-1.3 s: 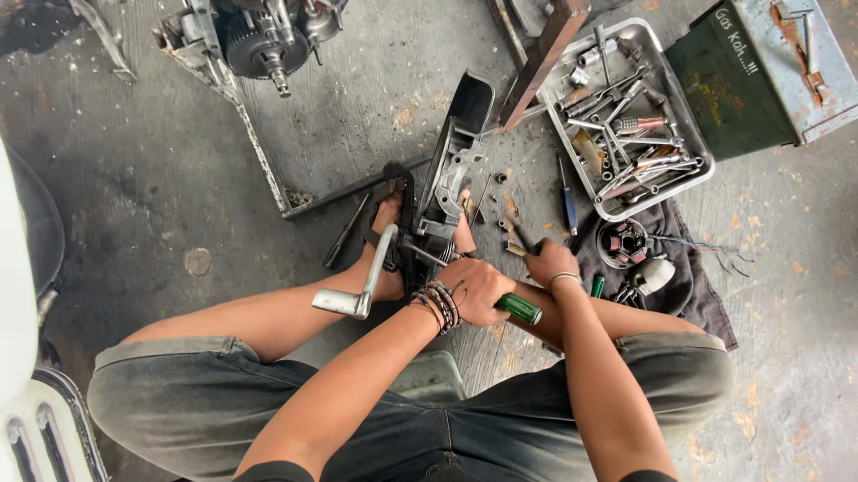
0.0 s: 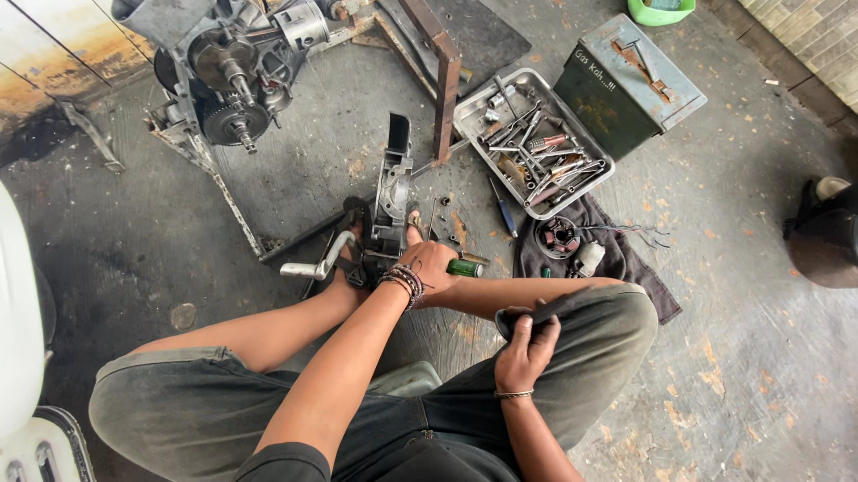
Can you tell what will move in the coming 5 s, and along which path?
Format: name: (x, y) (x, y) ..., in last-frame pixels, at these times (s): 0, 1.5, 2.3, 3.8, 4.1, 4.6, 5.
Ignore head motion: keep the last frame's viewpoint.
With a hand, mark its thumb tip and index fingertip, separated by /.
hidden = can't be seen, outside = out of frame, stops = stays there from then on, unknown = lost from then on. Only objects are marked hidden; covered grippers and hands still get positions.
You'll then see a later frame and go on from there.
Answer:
dark metal striking tool: (543, 312) (487, 306) (489, 302) (533, 292) (533, 303) (527, 303) (509, 314)
right hand: (523, 324)/(532, 312) (487, 326)/(499, 308) (498, 320)/(507, 308) (522, 318)/(522, 305) (520, 321)/(527, 303) (516, 321)/(522, 304) (514, 332)/(521, 317)

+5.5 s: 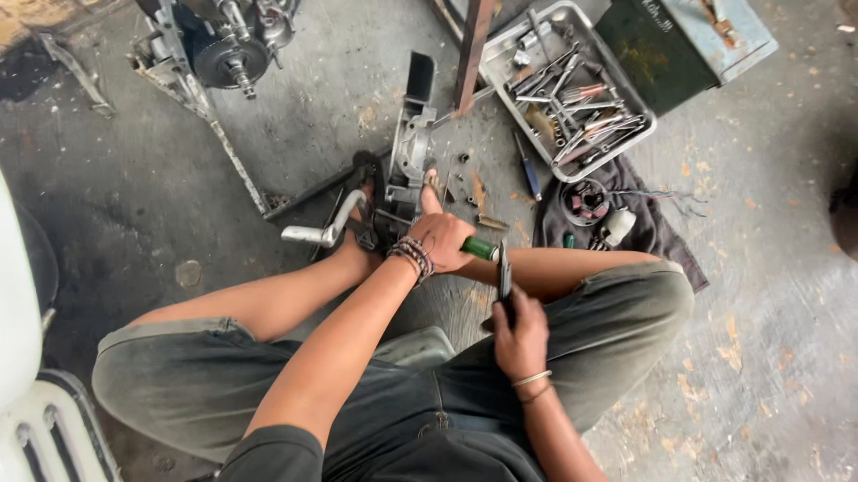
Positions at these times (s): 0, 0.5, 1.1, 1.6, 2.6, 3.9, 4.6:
green-handled screwdriver: (466, 245) (473, 245) (468, 248) (468, 245) (468, 252) (481, 248) (494, 293)
dark metal striking tool: (504, 285) (550, 281) (564, 306) (516, 297) (521, 299) (532, 280) (536, 281)
left hand: (475, 258)/(459, 264) (477, 263)/(463, 261) (475, 266)/(465, 266) (475, 259)/(461, 260) (476, 260)/(463, 258) (490, 261)/(470, 266) (486, 308)/(497, 283)
right hand: (516, 308)/(524, 292) (531, 305)/(545, 291) (549, 308)/(552, 298) (517, 303)/(528, 290) (514, 306)/(522, 287) (516, 298)/(520, 286) (493, 311)/(507, 286)

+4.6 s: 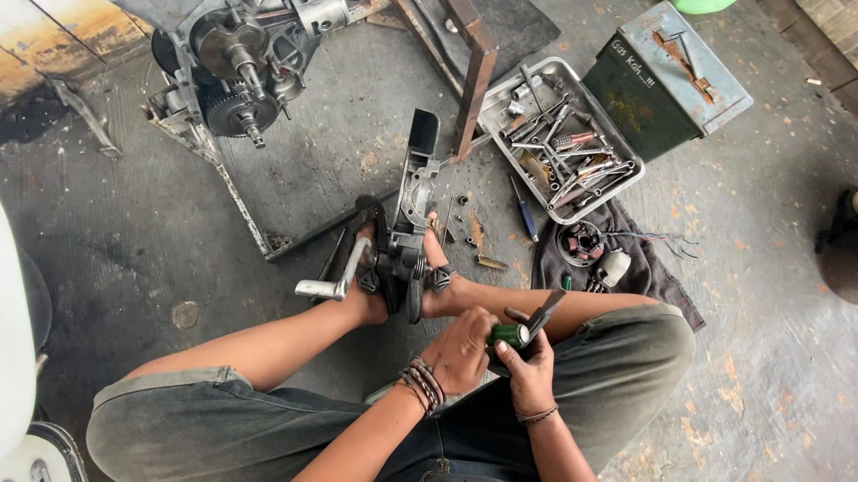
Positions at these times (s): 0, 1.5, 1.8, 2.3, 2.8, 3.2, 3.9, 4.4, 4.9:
green-handled screwdriver: (496, 333) (489, 343) (482, 341) (475, 351) (478, 353) (483, 350) (484, 332) (489, 334) (479, 334)
engine cover with kick-start lever: (413, 204) (415, 194) (399, 195) (394, 223) (400, 228) (398, 229) (398, 229) (406, 225) (405, 226)
left hand: (489, 350)/(500, 325) (379, 140)/(386, 162) (359, 131)/(370, 161) (328, 98)/(325, 96) (331, 91)/(328, 112) (339, 79)/(340, 136) (328, 89)/(335, 111) (370, 82)/(375, 123) (365, 85)/(366, 110)
right hand: (495, 351)/(508, 325) (509, 342)/(512, 342) (505, 341)/(506, 341) (499, 349)/(499, 344) (503, 350)/(503, 348) (507, 347)/(510, 350) (513, 331)/(511, 331) (515, 333)/(516, 336) (505, 332)/(505, 338)

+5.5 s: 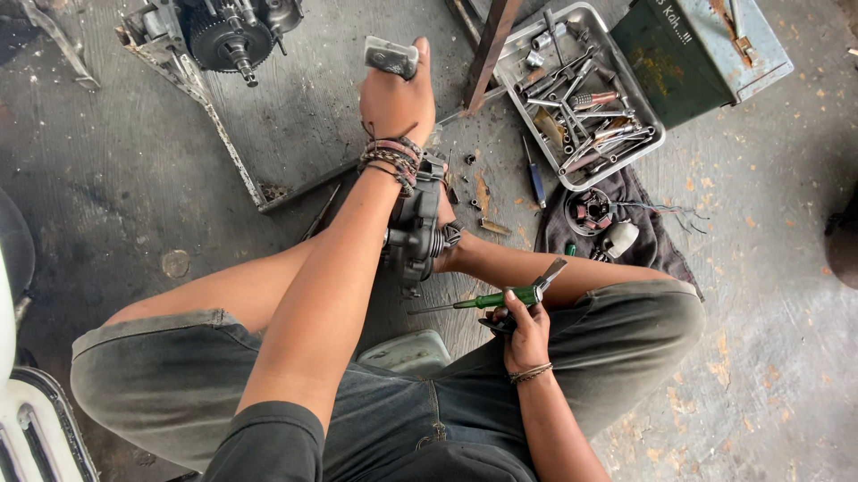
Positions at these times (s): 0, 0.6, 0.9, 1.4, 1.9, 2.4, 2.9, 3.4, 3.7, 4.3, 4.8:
green-handled screwdriver: (483, 301) (494, 281) (479, 273) (500, 277) (510, 285) (503, 292) (500, 287) (488, 278) (495, 297) (494, 306) (490, 299)
dark metal striking tool: (535, 292) (546, 294) (528, 286) (523, 286) (534, 295) (540, 307) (526, 336) (579, 338) (552, 341) (527, 354) (514, 358)
engine cover with kick-start lever: (420, 208) (417, 193) (416, 191) stops
left hand: (418, 46)/(416, 82) (428, 90)/(417, 95) (418, 114)/(406, 108) (491, 292)/(510, 272) (508, 298)/(518, 284) (504, 303)/(520, 291) (504, 306)/(512, 286) (493, 298)/(500, 280) (497, 314)/(508, 293) (493, 323)/(503, 304) (492, 317)/(502, 298)
right hand: (508, 299)/(512, 297) (536, 297)/(527, 306) (516, 289)/(510, 293) (514, 281)/(510, 289) (523, 292)/(514, 300) (550, 311)/(539, 305) (507, 350)/(510, 327) (556, 366)/(600, 334) (535, 369)/(574, 335) (514, 386)/(542, 342) (500, 391)/(533, 352)

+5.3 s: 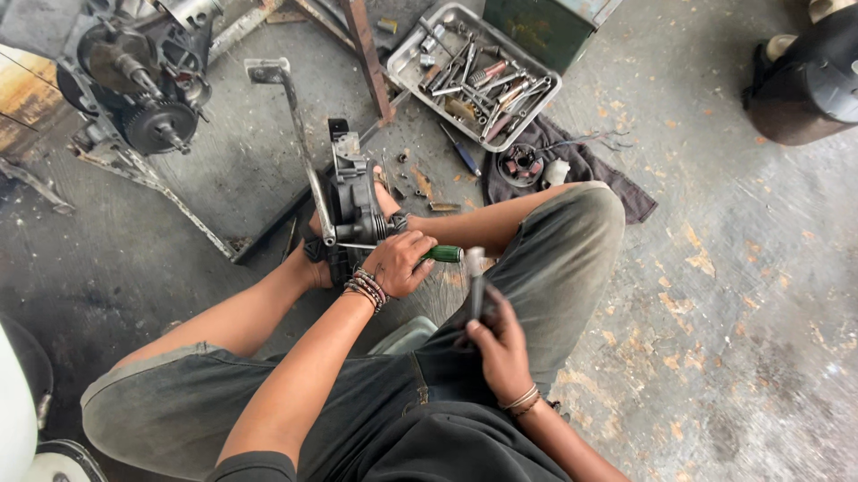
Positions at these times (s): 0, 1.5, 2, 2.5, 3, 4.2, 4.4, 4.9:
green-handled screwdriver: (428, 252) (433, 256) (433, 249) (433, 256) (428, 244) (422, 222) (419, 211) (415, 199)
dark metal striking tool: (476, 295) (538, 296) (473, 292) (473, 297) (531, 281) (495, 260) (523, 231) (513, 204)
left hand: (433, 269)/(437, 249) (439, 266)/(443, 249) (437, 265)/(441, 249) (437, 266)/(441, 251) (435, 264)/(442, 249) (434, 233)/(437, 219) (432, 226)/(433, 211) (428, 212)/(428, 196)
right hand: (471, 332)/(482, 294) (523, 311)/(555, 283) (489, 318)/(490, 294) (475, 325)/(487, 287) (526, 306)/(547, 281) (491, 287)/(503, 255) (514, 258)/(532, 223) (511, 233)/(522, 200)

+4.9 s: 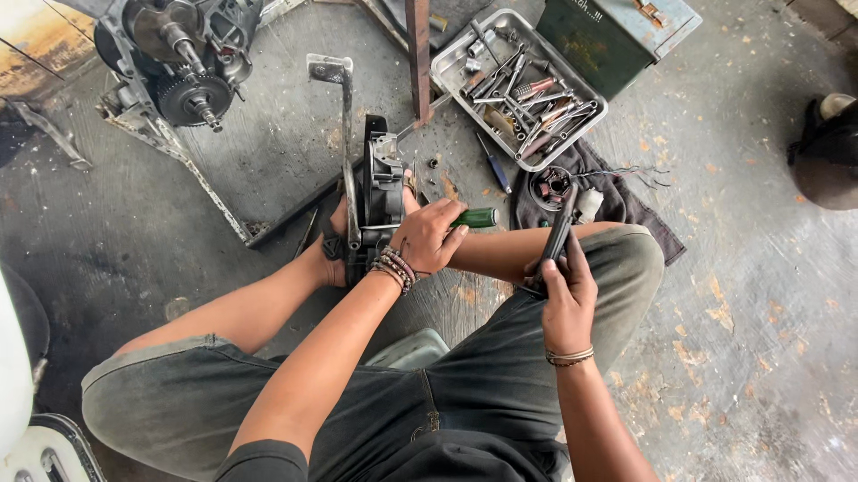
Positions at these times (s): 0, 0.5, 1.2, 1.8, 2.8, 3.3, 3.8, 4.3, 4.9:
green-handled screwdriver: (456, 218) (464, 199) (462, 194) (469, 222) (461, 286) (462, 273) stops
dark metal striking tool: (556, 238) (543, 235) (526, 215) (519, 229) (546, 319) (561, 321) (545, 332) (502, 317) (562, 333)
left hand: (468, 234)/(469, 217) (473, 210)/(468, 207) (471, 200)/(465, 202) (481, 232)/(477, 225) (470, 304)/(468, 290) (474, 285)/(467, 276) stops
right hand: (549, 268)/(566, 235) (540, 260)/(555, 232) (533, 232)/(542, 204) (518, 255)/(527, 226) (546, 345)/(554, 316) (548, 339)/(567, 317) (539, 348)/(559, 325) (501, 345)/(509, 314) (559, 335)/(560, 326)

